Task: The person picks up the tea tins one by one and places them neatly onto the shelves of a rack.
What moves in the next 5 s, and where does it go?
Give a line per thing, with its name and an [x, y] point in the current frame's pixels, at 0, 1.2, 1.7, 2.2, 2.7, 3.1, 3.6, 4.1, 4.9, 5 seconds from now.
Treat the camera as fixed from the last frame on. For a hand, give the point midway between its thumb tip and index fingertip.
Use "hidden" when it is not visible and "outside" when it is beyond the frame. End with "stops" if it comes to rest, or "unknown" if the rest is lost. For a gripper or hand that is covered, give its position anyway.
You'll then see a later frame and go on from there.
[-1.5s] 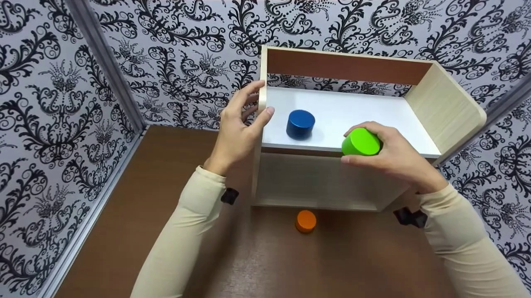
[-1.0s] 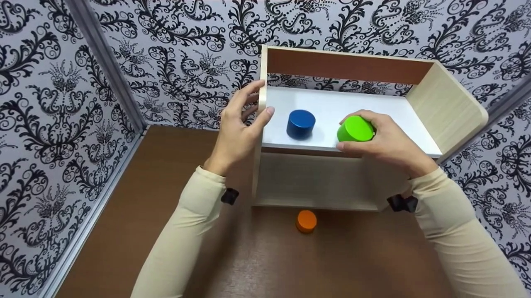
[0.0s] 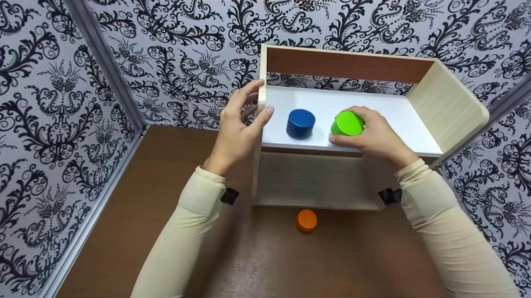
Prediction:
right hand: [335, 131] [334, 133] [332, 131] [333, 131] [333, 129] [335, 127] [340, 123] [348, 125] [366, 138] [369, 141]

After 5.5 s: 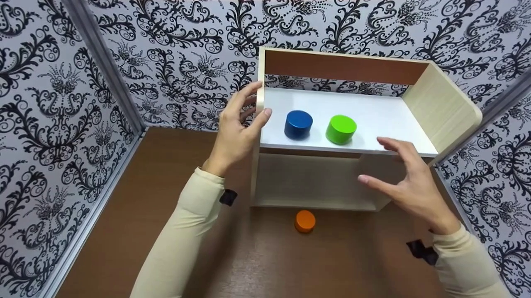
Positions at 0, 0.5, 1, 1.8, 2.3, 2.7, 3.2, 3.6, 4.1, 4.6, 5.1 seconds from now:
right hand: [371, 162] [365, 177] [353, 196] [341, 213] [328, 218] [321, 221] [315, 222] [310, 223] [304, 223] [301, 223] [299, 224]

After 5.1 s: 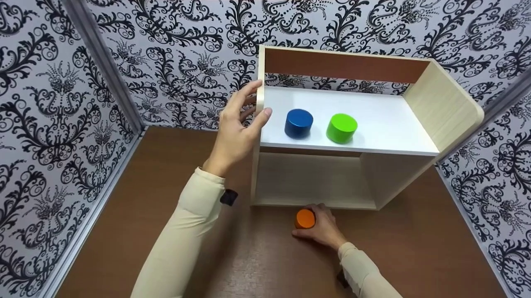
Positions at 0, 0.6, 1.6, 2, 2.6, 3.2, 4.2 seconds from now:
orange tea tin: [305, 219] [305, 218] [309, 216] [312, 216] [315, 214] [320, 212] [325, 210]
right hand: [299, 223] [299, 222] [302, 222] [305, 221] [308, 218] [313, 217] [318, 216]

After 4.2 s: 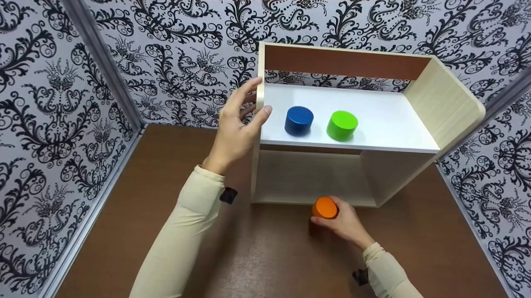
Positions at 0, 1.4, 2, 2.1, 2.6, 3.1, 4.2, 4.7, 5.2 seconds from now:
orange tea tin: [325, 208] [342, 202] [350, 195] [352, 195] [362, 189] [369, 184] [391, 162] [400, 150] [404, 140]
right hand: [318, 213] [334, 205] [341, 200] [343, 198] [354, 192] [365, 187] [385, 163] [392, 151] [397, 141]

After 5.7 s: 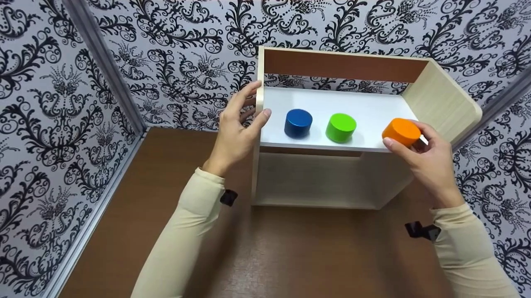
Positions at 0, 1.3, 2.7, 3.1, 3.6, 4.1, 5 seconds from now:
orange tea tin: [402, 132] [389, 126] [386, 128] [385, 128] stops
right hand: [395, 134] [388, 125] [384, 128] stops

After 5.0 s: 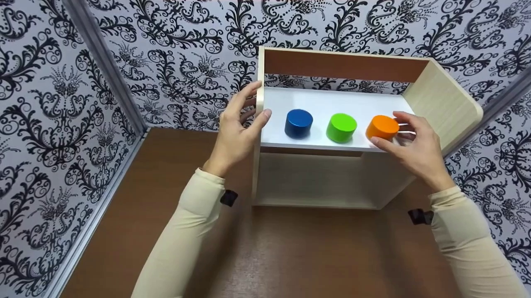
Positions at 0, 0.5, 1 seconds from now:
right hand: [385, 129] [395, 134] [399, 147]

